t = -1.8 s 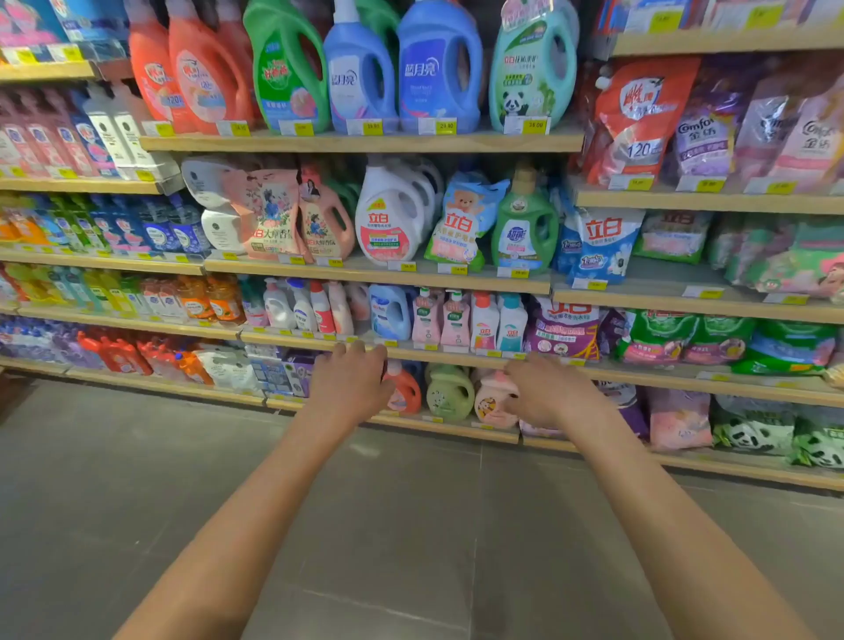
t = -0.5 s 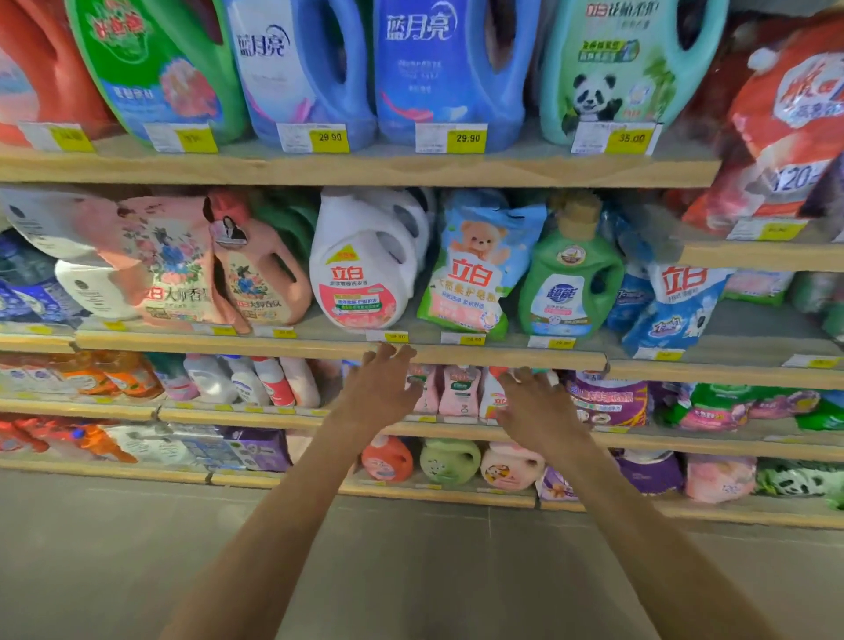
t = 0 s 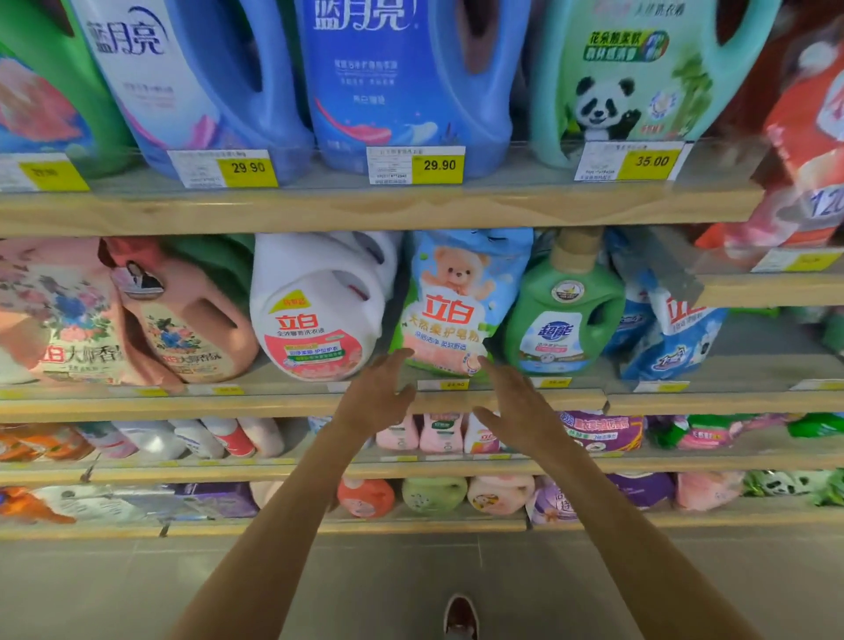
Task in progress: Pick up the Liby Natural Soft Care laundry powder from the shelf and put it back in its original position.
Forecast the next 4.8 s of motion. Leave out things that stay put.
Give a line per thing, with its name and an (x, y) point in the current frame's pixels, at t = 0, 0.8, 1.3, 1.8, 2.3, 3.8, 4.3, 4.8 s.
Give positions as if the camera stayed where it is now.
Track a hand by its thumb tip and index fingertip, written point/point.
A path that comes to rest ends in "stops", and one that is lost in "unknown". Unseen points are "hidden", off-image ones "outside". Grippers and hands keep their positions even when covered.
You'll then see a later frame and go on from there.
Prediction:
blue Liby laundry powder bag with teddy bear: (451, 303) (453, 306) (453, 309) (454, 305) (453, 296) outside outside outside
left hand: (410, 386)/(408, 353) (442, 341)/(413, 298) (437, 348)/(413, 298) (434, 361)/(415, 297) (432, 374)/(415, 308) outside/(612, 583) outside outside
right hand: (475, 409)/(482, 357) (454, 358)/(481, 313) (452, 367)/(479, 308) (454, 364)/(474, 307) (464, 346)/(480, 295) outside outside outside

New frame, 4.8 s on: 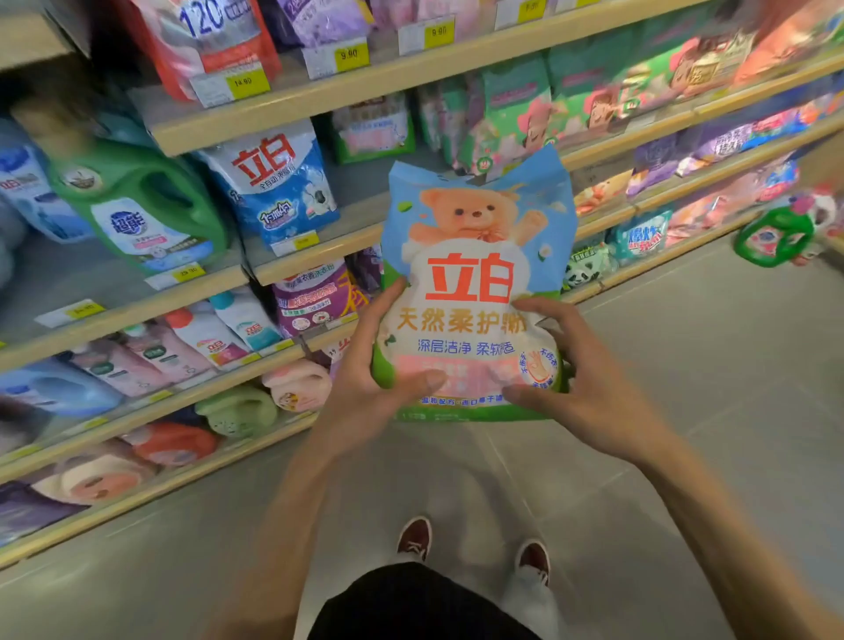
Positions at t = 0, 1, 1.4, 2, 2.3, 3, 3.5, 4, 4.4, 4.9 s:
blue Liby laundry powder bag with teddy bear: (471, 285) (507, 215) (426, 162) (402, 130) (398, 116) (408, 142) stops
left hand: (443, 375)/(407, 281) (511, 284)/(452, 232) (425, 235)/(383, 175) (402, 189)/(366, 128) (397, 168)/(359, 118) (399, 186)/(371, 142) (397, 191)/(368, 145) (399, 197)/(379, 150) (385, 196)/(382, 172) (376, 215)/(360, 197)
right hand: (505, 390)/(518, 308) (548, 279)/(534, 229) (467, 216)/(455, 177) (435, 174)/(429, 136) (432, 151)/(426, 111) (433, 176)/(431, 144) (435, 175)/(430, 139) (445, 192)/(438, 166) (453, 194)/(446, 172) (452, 206)/(441, 183)

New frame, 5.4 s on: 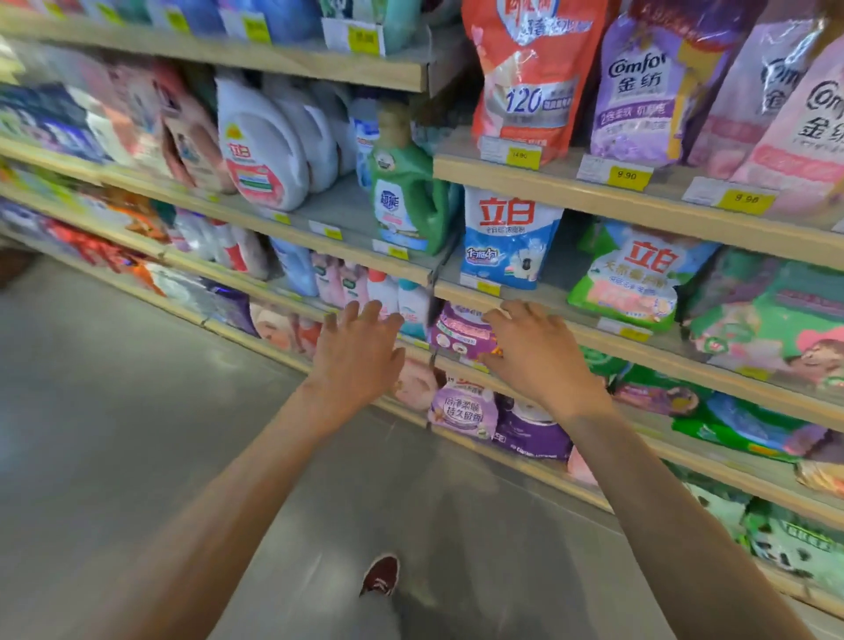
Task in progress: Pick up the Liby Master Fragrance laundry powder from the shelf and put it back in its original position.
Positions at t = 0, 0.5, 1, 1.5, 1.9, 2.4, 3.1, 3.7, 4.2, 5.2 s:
pink floral Liby Master Fragrance powder bag: (140, 116) (140, 116) (140, 116) (140, 116) (140, 116) (140, 116) (140, 116) (147, 121) (149, 122) (59, 116)
left hand: (394, 359)/(391, 329) (161, 363)/(163, 331) outside outside outside outside (40, 159)/(40, 130) (118, 160)/(129, 135) (124, 157)/(131, 141) (26, 151)/(57, 128)
right hand: (478, 351)/(487, 311) (256, 362)/(268, 319) (85, 374)/(104, 334) (62, 297)/(79, 273) (63, 249)/(80, 230) (30, 210)/(56, 196) (107, 170)/(125, 153) (151, 164)/(164, 146) (158, 144)/(167, 143) (80, 143)/(69, 134)

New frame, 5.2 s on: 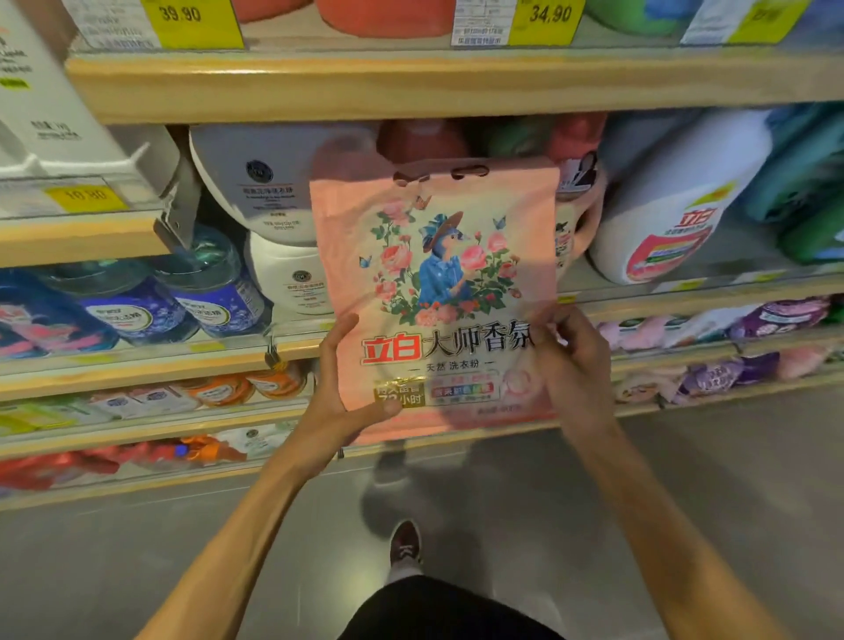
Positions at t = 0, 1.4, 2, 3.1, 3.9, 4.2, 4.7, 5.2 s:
pink floral Liby Master Fragrance powder bag: (438, 296) outside outside outside outside outside outside outside
left hand: (406, 408)/(364, 320) outside outside outside outside outside outside outside
right hand: (533, 332)/(530, 327) outside outside outside outside outside outside outside

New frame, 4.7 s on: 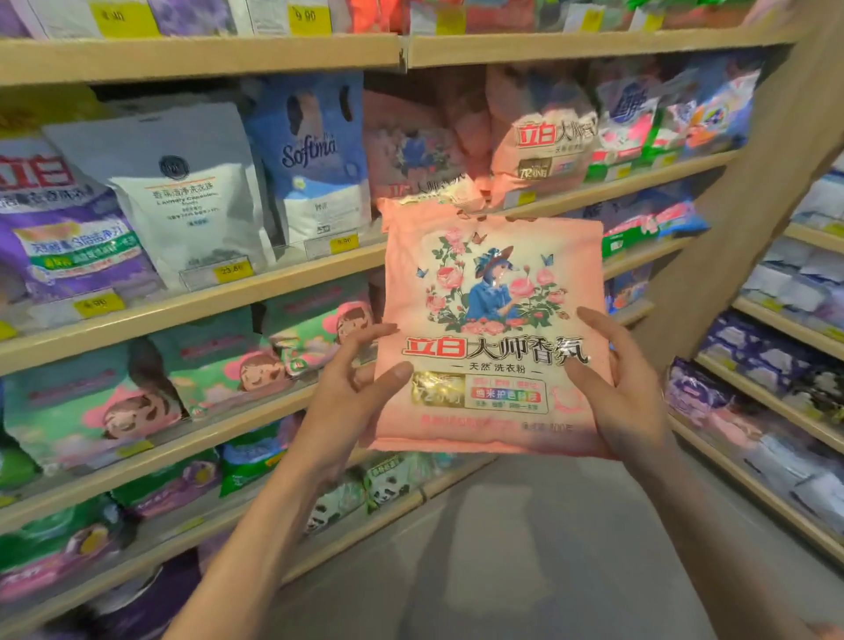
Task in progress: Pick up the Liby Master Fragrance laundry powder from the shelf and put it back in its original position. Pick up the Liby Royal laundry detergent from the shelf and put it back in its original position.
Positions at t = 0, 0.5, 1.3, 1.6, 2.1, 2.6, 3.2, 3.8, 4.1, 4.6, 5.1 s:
pink floral Liby Master Fragrance powder bag: (492, 326) (474, 208) (448, 121) (444, 138) (447, 143) (443, 142) (444, 139) (444, 139) (444, 139) hidden hidden
left hand: (409, 366)/(399, 329) (421, 253)/(410, 231) (431, 178)/(404, 146) (427, 193)/(400, 174) (422, 205)/(398, 171) (412, 207)/(387, 176) (425, 231)/(408, 214) (390, 300)/(358, 282) (289, 401)/(236, 394) outside unknown
right hand: (565, 361)/(577, 314) (524, 227)/(526, 193) (481, 126)/(485, 131) (469, 153)/(475, 159) (457, 185)/(468, 160) (458, 184)/(468, 165) (485, 209)/(475, 182) (435, 262)/(416, 245) (332, 335)/(305, 316) (139, 596)/(78, 569) outside

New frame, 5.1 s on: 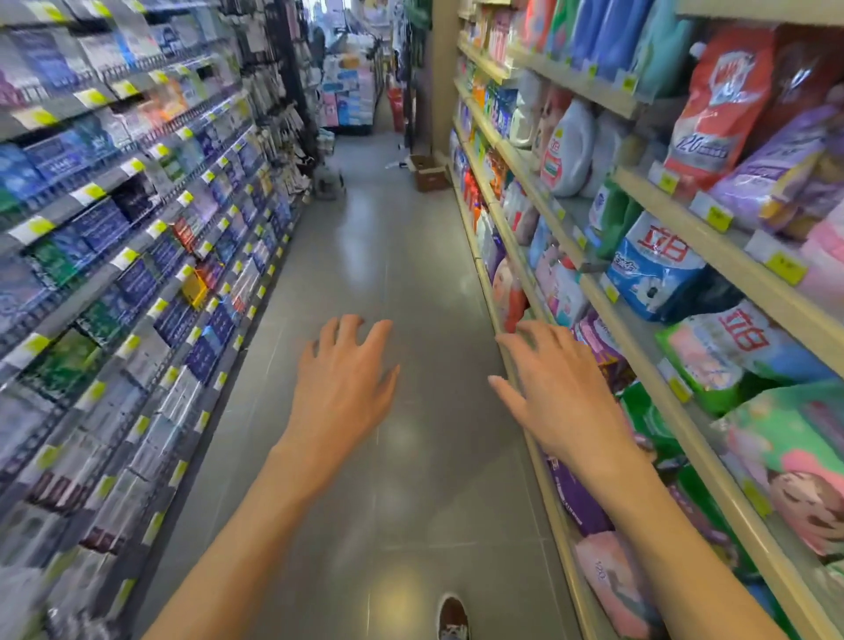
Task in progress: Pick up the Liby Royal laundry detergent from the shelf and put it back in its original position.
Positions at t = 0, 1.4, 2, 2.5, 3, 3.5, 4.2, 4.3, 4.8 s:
left hand: (391, 378)/(381, 337) (400, 158)/(394, 150) (417, 130)/(415, 121) (435, 122)/(437, 115) (461, 115)/(466, 108) (472, 112)/(480, 109) (482, 123)/(492, 121) (483, 124)/(493, 122) (488, 140)/(497, 139)
right hand: (490, 375)/(500, 335) (434, 166)/(441, 155) (446, 140)/(456, 133) (452, 133)/(464, 128) (475, 121)/(488, 118) (479, 123)/(498, 122) (485, 131)/(503, 132) (487, 132)/(505, 132) (489, 152)/(505, 153)

